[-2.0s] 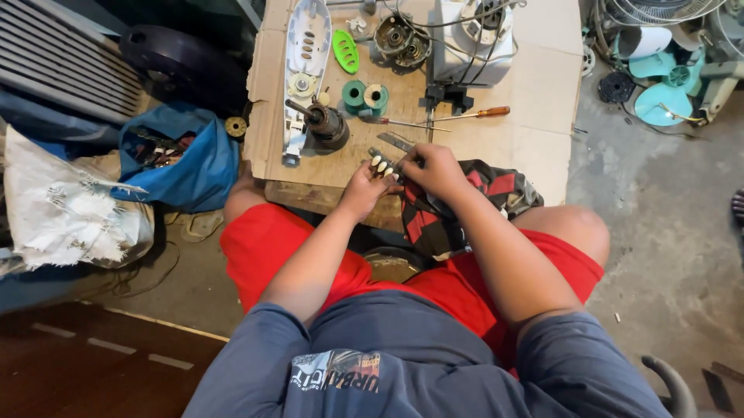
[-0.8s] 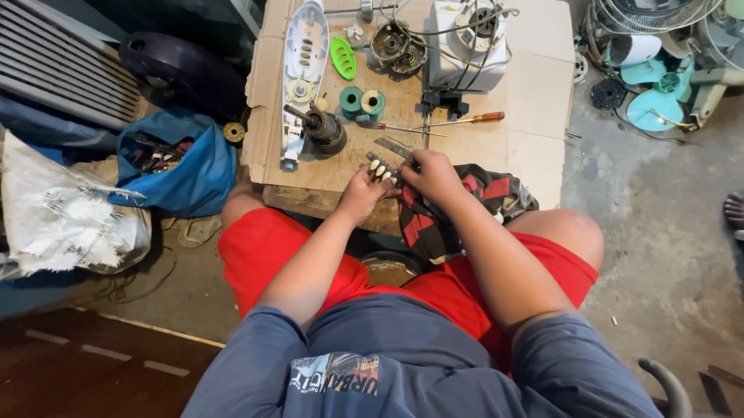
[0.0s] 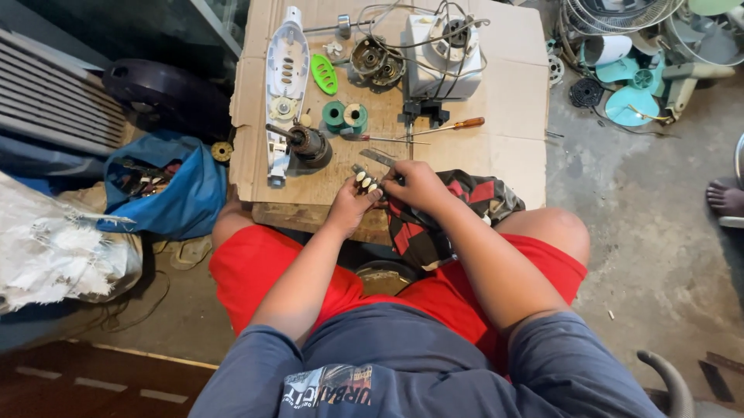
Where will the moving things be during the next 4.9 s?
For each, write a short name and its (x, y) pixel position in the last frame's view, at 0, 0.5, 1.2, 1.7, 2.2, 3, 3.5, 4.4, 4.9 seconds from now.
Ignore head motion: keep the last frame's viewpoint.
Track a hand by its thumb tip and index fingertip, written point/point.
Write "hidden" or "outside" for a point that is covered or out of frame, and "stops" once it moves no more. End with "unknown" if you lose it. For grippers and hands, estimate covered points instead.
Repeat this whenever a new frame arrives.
fan switch with white push buttons: (369, 181) (370, 182) (372, 183) (371, 182) (372, 183) (369, 192) (361, 210) (354, 201) (360, 198)
left hand: (382, 191)/(372, 179) (384, 192)/(374, 181) (386, 193)/(376, 182) (390, 191)/(377, 181) (386, 193)/(374, 182) (378, 201)/(365, 178) (360, 212)/(363, 201) (354, 203)/(332, 175) (360, 192)/(359, 186)
right hand: (385, 185)/(390, 181) (386, 185)/(395, 180) (389, 187)/(397, 182) (389, 182)/(397, 179) (393, 177)/(402, 174) (401, 176)/(404, 174) (388, 199)/(388, 202) (367, 220)/(368, 215) (376, 208)/(376, 205)

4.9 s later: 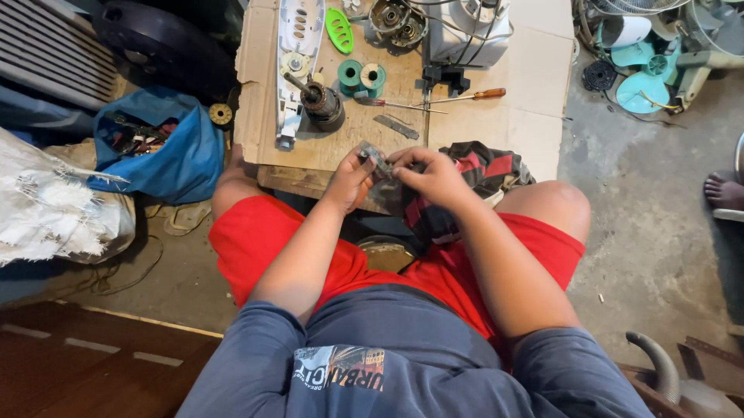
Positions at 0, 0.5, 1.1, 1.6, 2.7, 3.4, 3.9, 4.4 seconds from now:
left hand: (376, 157)/(375, 152) (393, 153)/(395, 148) (386, 145)/(391, 147) (396, 147)/(394, 146) (389, 146)/(393, 148) stops
right hand: (396, 173)/(395, 170) (407, 147)/(408, 141) (406, 142)/(410, 139) stops

